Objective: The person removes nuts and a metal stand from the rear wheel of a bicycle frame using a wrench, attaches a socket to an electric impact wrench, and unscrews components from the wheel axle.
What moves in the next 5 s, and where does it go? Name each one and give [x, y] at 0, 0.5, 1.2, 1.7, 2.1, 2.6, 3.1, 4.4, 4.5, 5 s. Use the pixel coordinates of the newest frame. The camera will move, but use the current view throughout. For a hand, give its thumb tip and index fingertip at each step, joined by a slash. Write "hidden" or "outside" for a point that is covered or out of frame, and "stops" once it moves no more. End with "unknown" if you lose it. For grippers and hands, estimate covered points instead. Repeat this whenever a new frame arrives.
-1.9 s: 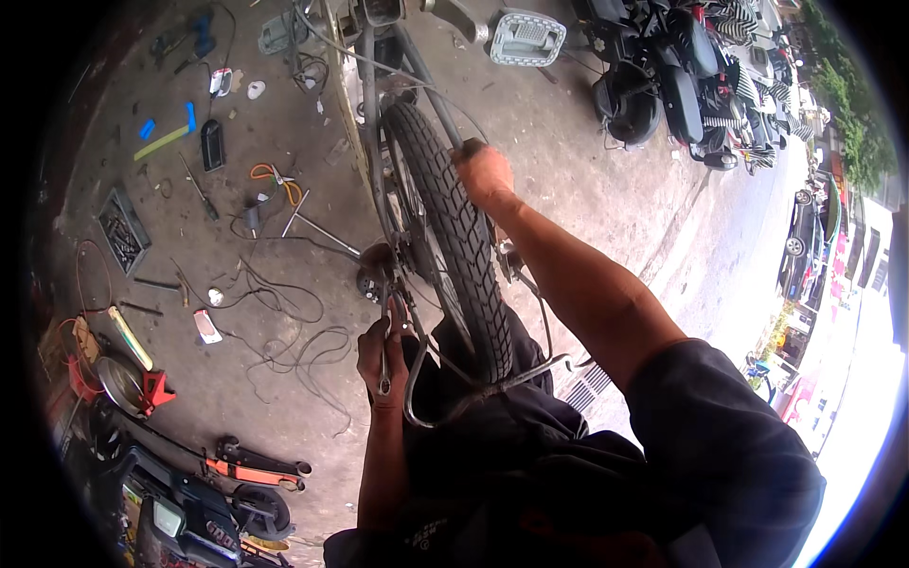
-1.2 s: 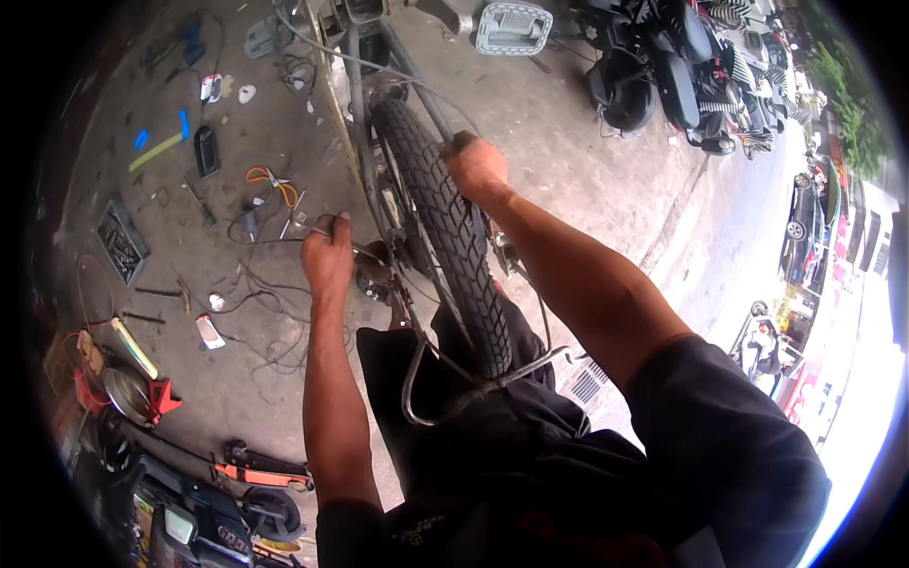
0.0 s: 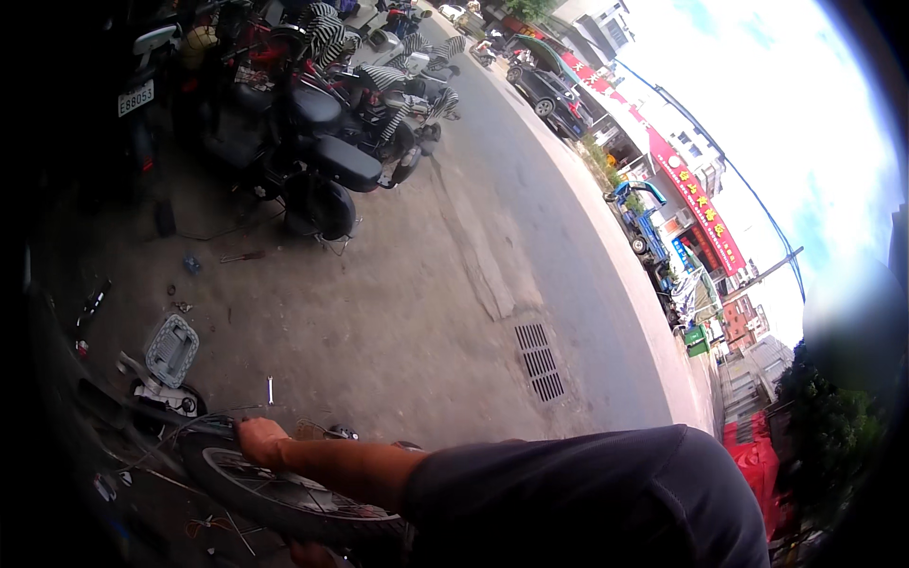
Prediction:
bicycle frame with wheel and metal stand: [234, 461] [229, 463] [226, 465] [234, 471] [247, 473] [257, 470] [255, 467] [245, 466] stops
left hand: [305, 525]/[285, 518] [301, 527]/[280, 525] [311, 527]/[296, 523] [309, 535]/[303, 531] [312, 534]/[293, 526] stops

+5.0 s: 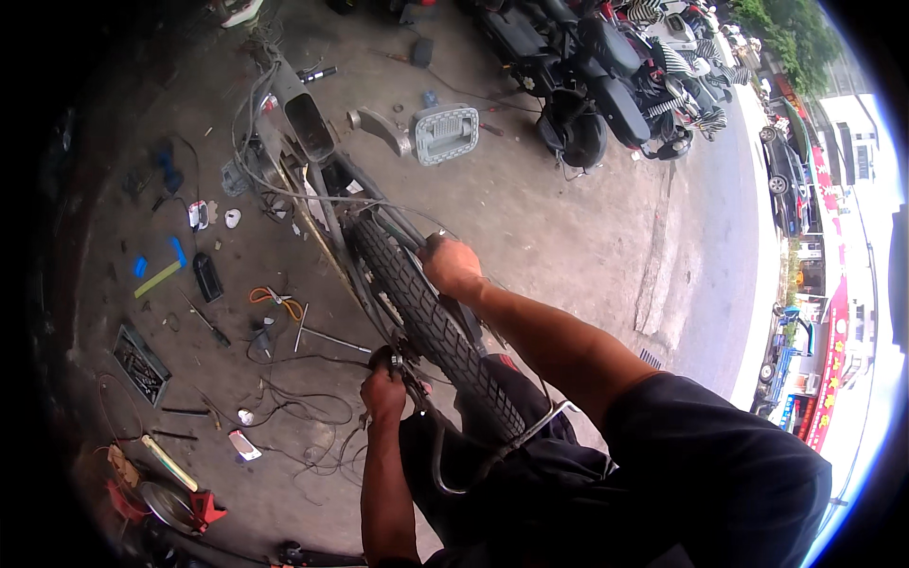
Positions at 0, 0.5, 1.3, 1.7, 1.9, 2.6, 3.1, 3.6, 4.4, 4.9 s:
steel combination wrench: [389, 366] [388, 366] [381, 371] [382, 373] [389, 372] [384, 369] [385, 372] [373, 430] [408, 434] [340, 352]
bicycle frame with wheel and metal stand: [391, 277] [381, 268] [377, 274] [375, 283] [381, 278] [392, 278] [396, 280] [407, 281] stops
left hand: [397, 371]/[388, 352] [395, 372]/[384, 352] [393, 374]/[379, 354] [392, 370]/[377, 356] [397, 373]/[385, 355] [389, 371]/[380, 354] [389, 369]/[380, 354] [368, 438]/[371, 431] [417, 434]/[408, 423] [342, 335]/[347, 346]

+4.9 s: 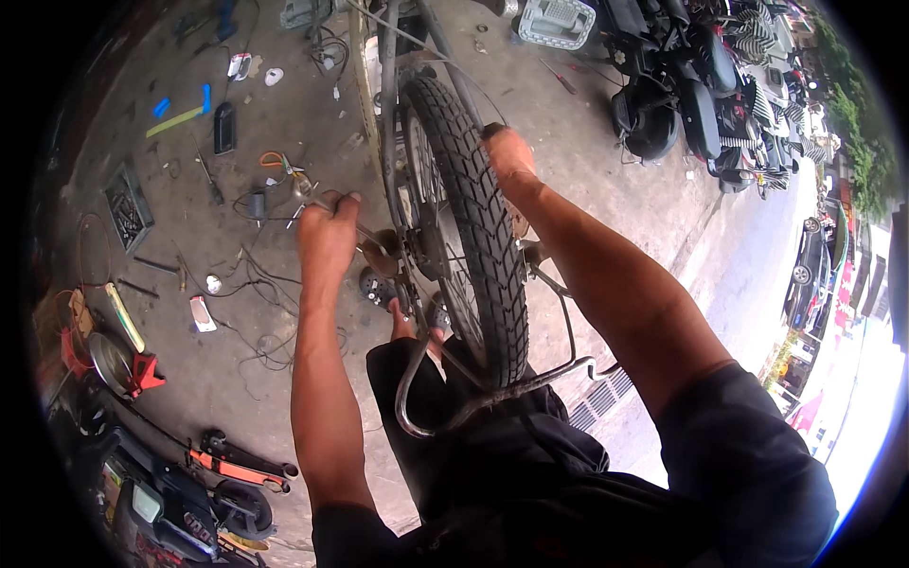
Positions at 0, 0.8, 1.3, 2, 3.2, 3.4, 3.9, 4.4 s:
steel combination wrench: [338, 216] [372, 330] [338, 303] [338, 216] [374, 335] [339, 227] [378, 271] [386, 256]
left hand: [349, 196]/[349, 214] [386, 304]/[382, 292] [350, 284]/[351, 279] [357, 205]/[357, 218] [387, 302]/[387, 293] [355, 219]/[355, 230] [383, 271]/[374, 254] [384, 264]/[380, 245]

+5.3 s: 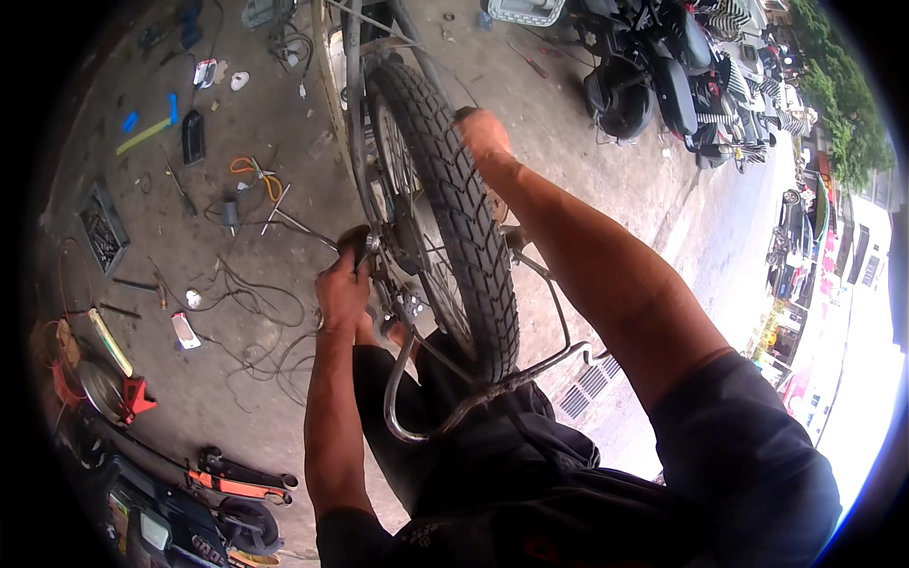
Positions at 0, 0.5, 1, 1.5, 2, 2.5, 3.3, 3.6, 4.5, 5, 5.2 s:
steel combination wrench: [366, 248] [363, 253] [363, 252] [314, 331] [399, 380] [321, 446] [249, 439] [242, 413] [255, 477] [253, 424] [255, 412]
bicycle frame with wheel and metal stand: [419, 156] [412, 162] [412, 158] [421, 159] [450, 131] [399, 164] [399, 164] [399, 164] [404, 148] [394, 154] [411, 144]
left hand: [367, 263]/[357, 241] [362, 265]/[356, 241] [365, 260]/[360, 238] [323, 307]/[324, 306] [391, 388]/[381, 374] [305, 443]/[322, 427] [255, 450]/[254, 442] [245, 428]/[247, 420] [266, 488]/[264, 479] [263, 468]/[266, 464] [289, 463]/[288, 467]
right hand: [445, 121]/[454, 129] [443, 126]/[450, 132] [445, 125]/[452, 131] [446, 121]/[455, 131] [456, 106]/[454, 114] [572, 270]/[583, 223] [493, 423]/[497, 412] [486, 386]/[481, 364] [472, 341]/[457, 335] [464, 383]/[471, 370] [522, 361]/[523, 339]

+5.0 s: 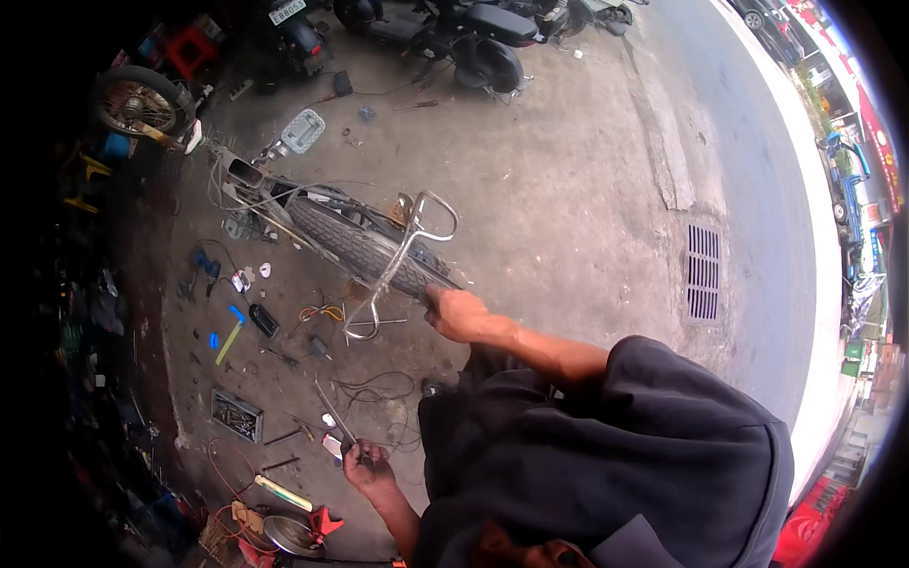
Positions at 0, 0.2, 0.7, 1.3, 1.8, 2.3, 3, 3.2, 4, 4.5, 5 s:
steel combination wrench: [337, 415] [317, 387] [275, 322] [265, 340] [264, 350] [273, 358] [275, 366] [275, 370] [278, 364] [286, 370] [292, 355]
bicycle frame with wheel and metal stand: [327, 234] [329, 224] [341, 223] [344, 223] [375, 188] [364, 182] [364, 172] [359, 177] [344, 191] [332, 210] [326, 232]
left hand: [353, 445]/[356, 444] [349, 418]/[353, 424] [314, 323]/[317, 341] [310, 350]/[304, 368] [329, 367]/[313, 375] [321, 367]/[310, 377] [324, 375]/[329, 387] [322, 375]/[329, 391] [325, 357]/[324, 375] [327, 350]/[329, 364] [319, 336]/[324, 333]
right hand: [423, 313]/[432, 305] [450, 276]/[456, 266] [487, 227]/[491, 243] [501, 236]/[502, 250] [390, 267]/[378, 255] [389, 241]/[380, 230] [405, 238]/[394, 227] [392, 236]/[383, 224] [408, 243]/[395, 225] [414, 232]/[408, 222] [403, 199]/[404, 194]

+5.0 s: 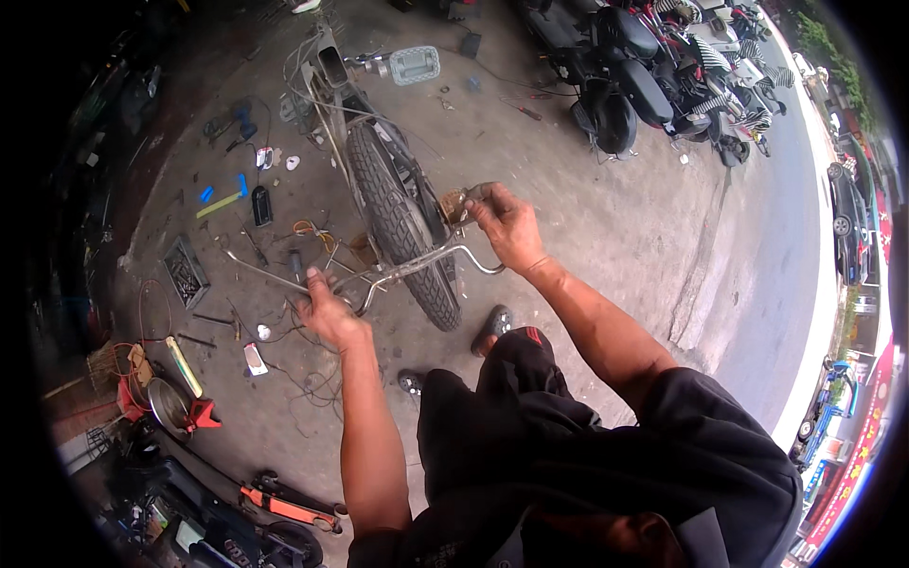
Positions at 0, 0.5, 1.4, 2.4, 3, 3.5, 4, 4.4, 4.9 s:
steel combination wrench: [271, 275] [348, 470] [261, 349] [231, 346] [257, 359] [257, 355] [247, 349] [247, 347] [244, 269]
bicycle frame with wheel and metal stand: [376, 177] [352, 199] [344, 176] [354, 190] [361, 192] [362, 181] [360, 182] [358, 186] [354, 191]
left hand: [308, 275]/[314, 274] [364, 486]/[360, 489] [272, 375]/[273, 381] [233, 364]/[230, 367] [255, 379]/[252, 377] [251, 372]/[247, 372] [246, 370]/[239, 369] [246, 367]/[239, 366] [225, 351]/[223, 354]
right hand: [473, 204]/[478, 199] [400, 222]/[421, 200] [406, 235]/[422, 214] [414, 228]/[442, 229] [424, 243]/[456, 243] [418, 241]/[450, 241] [417, 235]/[454, 229] stops

